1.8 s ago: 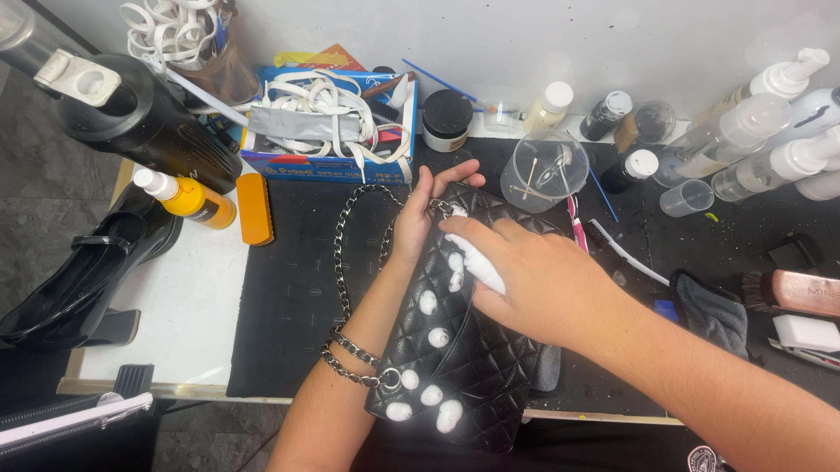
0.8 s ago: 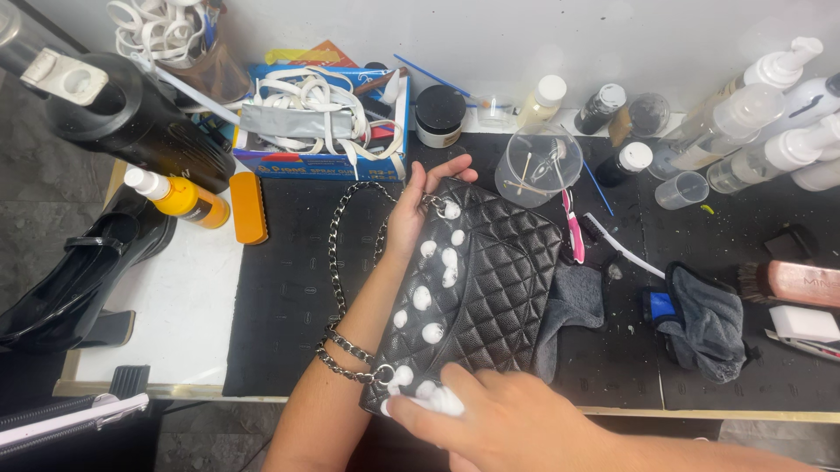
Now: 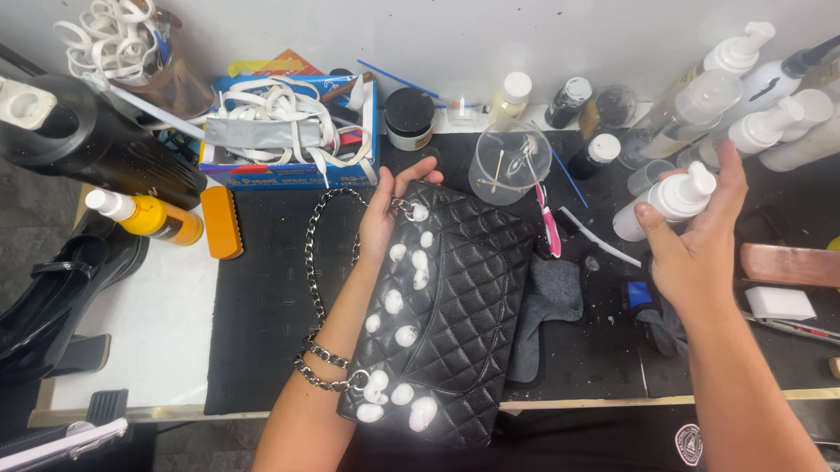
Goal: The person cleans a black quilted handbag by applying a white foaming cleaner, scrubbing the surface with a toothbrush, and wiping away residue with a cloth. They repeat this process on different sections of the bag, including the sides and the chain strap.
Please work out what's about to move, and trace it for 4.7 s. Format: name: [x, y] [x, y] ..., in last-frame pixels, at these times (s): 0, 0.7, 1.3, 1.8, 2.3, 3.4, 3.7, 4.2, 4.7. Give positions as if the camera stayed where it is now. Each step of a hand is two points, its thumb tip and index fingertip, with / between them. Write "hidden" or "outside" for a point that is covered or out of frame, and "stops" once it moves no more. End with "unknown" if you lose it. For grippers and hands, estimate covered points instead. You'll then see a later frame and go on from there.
pink and white toothbrush: [546, 215] [546, 215] [565, 209] [484, 236] [478, 211] [482, 341] [487, 378] [467, 373] [427, 387]
right hand: [641, 209]/[725, 155] [578, 246]/[592, 234] [563, 236]/[577, 208] [513, 260]/[497, 236] [494, 232]/[496, 222] [493, 352]/[505, 354] [514, 393]/[504, 378] [486, 391]/[495, 376] [437, 397]/[448, 386]

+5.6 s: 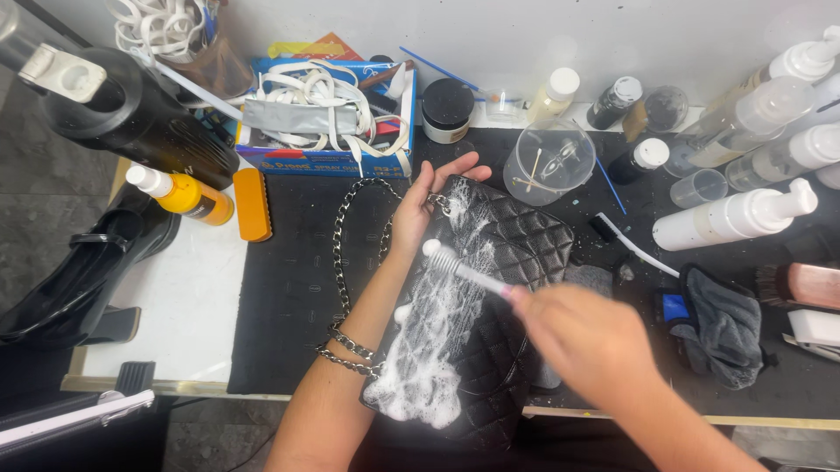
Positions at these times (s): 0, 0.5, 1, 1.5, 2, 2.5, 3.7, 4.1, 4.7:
pink and white toothbrush: [503, 290] [512, 251] [504, 250] [490, 311] [469, 378] [505, 394] [541, 223] [543, 243] [552, 246]
right hand: [517, 313]/[525, 311] [529, 275]/[530, 263] [524, 270]/[537, 273] [507, 335]/[515, 335] [497, 403]/[489, 389] [526, 405]/[526, 389] [545, 248]/[550, 236] [550, 266]/[554, 258] [555, 262]/[566, 275]

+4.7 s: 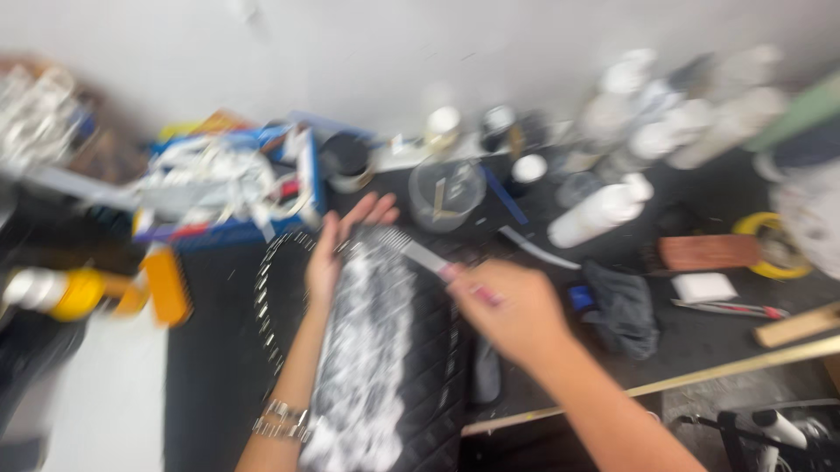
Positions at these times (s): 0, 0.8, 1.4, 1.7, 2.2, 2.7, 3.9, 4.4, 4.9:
black quilted handbag with chain strap: [391, 357] [397, 278] [431, 315] [413, 322] [378, 345] [372, 351] [372, 352] [377, 348] [378, 348]
pink and white toothbrush: [449, 271] [446, 318] [444, 353] [392, 385] [405, 398] [435, 276] [387, 278] [351, 367] [349, 433]
left hand: [327, 216]/[374, 199] [341, 194]/[382, 186] [381, 181]/[428, 176] [356, 189]/[405, 183] [305, 214]/[354, 202] [304, 216]/[354, 202] [298, 218]/[357, 201] stops
right hand: [453, 285]/[466, 294] [477, 386]/[467, 373] [451, 380]/[445, 365] [400, 404]/[396, 392] [422, 416]/[436, 410] [442, 297]/[446, 288] [394, 298]/[399, 291] [371, 374]/[365, 359] [378, 447]/[352, 423]

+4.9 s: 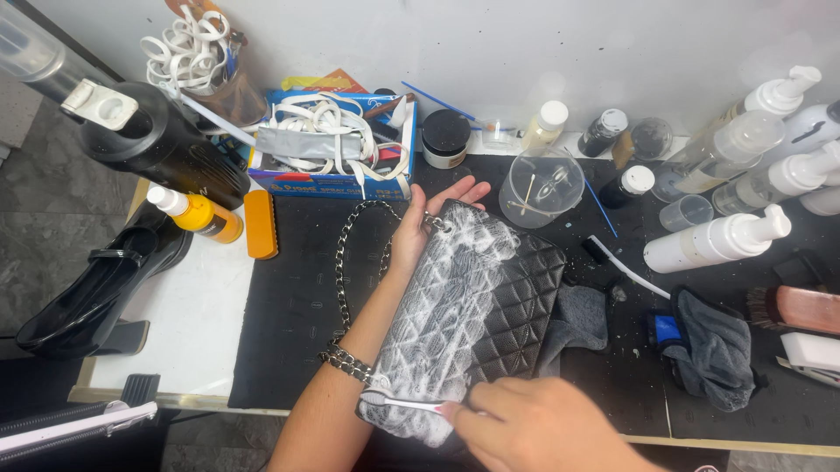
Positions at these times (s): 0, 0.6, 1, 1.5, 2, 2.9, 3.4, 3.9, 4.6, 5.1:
pink and white toothbrush: [440, 408] [539, 345] [546, 258] [506, 242] [613, 271] stops
dark gray cloth with blue patch: [709, 347] [709, 347] [709, 347] [709, 347] [709, 347] [752, 383] [498, 224] [454, 252] [451, 234] [442, 263]
left hand: [413, 183]/[475, 178] [414, 183]/[473, 180] [415, 184]/[474, 180] [416, 185]/[474, 180] [415, 183]/[473, 178] [414, 184]/[471, 176] [412, 195]/[450, 192] [396, 187]/[457, 169] stops
right hand: [468, 431]/[447, 400] [555, 363]/[555, 354] [553, 282]/[554, 267] [518, 263]/[519, 248] [623, 298]/[630, 274] [743, 399]/[766, 364] [505, 258]/[497, 201] [468, 301]/[450, 249] [451, 257]/[450, 219] [438, 315]/[426, 256]

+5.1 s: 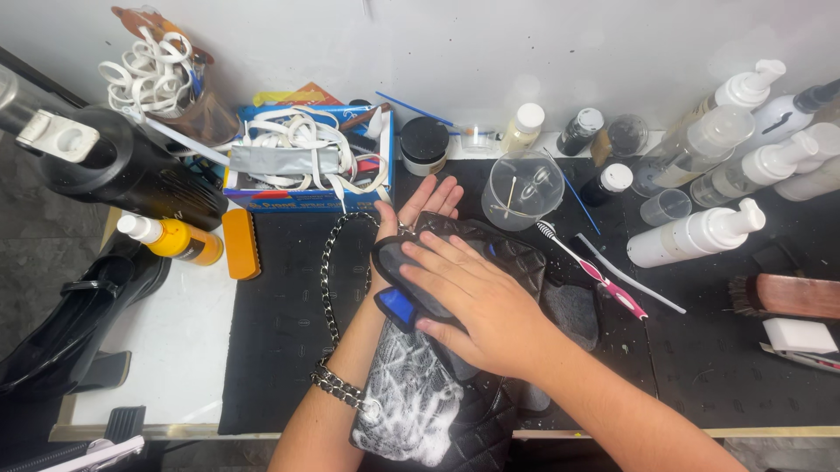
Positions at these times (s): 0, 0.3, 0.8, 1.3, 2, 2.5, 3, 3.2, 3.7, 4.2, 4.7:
black quilted handbag with chain strap: [446, 346] [449, 343] [449, 346] [452, 339] [455, 339] [458, 342] [457, 344] [456, 344] [449, 345] [458, 353] [477, 346]
dark gray cloth with blue patch: [423, 278] [419, 324] [486, 361] [422, 352] [423, 397] [416, 407] [426, 335] [422, 367] [477, 360] [487, 379] [570, 408]
left hand: [375, 200]/[435, 175] [372, 200]/[433, 175] [373, 204]/[434, 178] [374, 202]/[433, 177] [371, 203]/[436, 181] [374, 203]/[436, 183] [372, 205]/[434, 185] [372, 203]/[436, 183] [375, 200]/[442, 187] [386, 208]/[430, 215] [443, 195]/[452, 212]
right hand: [424, 329]/[408, 271] [417, 375]/[394, 324] [479, 355]/[485, 340] [428, 405]/[406, 355] outside/[389, 466] outside/[386, 441] [412, 382]/[396, 318] [407, 447]/[380, 406] [460, 333]/[458, 306] [458, 341]/[462, 313] [515, 405]/[503, 377]

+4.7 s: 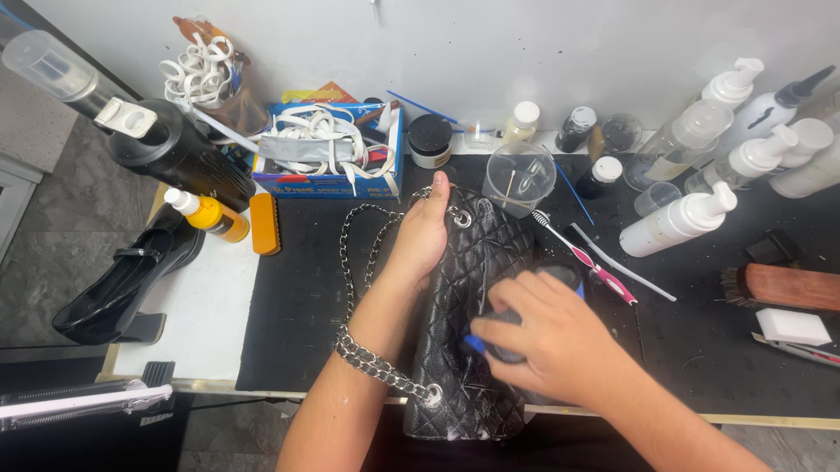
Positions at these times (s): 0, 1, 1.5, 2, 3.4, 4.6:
dark gray cloth with blue patch: [514, 328] [546, 279] [550, 272] [568, 251] [425, 311] [466, 208]
left hand: [438, 176]/[451, 198] [452, 179]/[464, 199] [454, 178]/[455, 187] [447, 183]/[457, 192] [419, 185]/[440, 195] [414, 188]/[438, 194]
right hand: [489, 357]/[479, 330] [532, 321]/[494, 302] [527, 326]/[502, 318] [522, 303]/[500, 294] [431, 371]/[419, 315] [455, 229]/[478, 209]

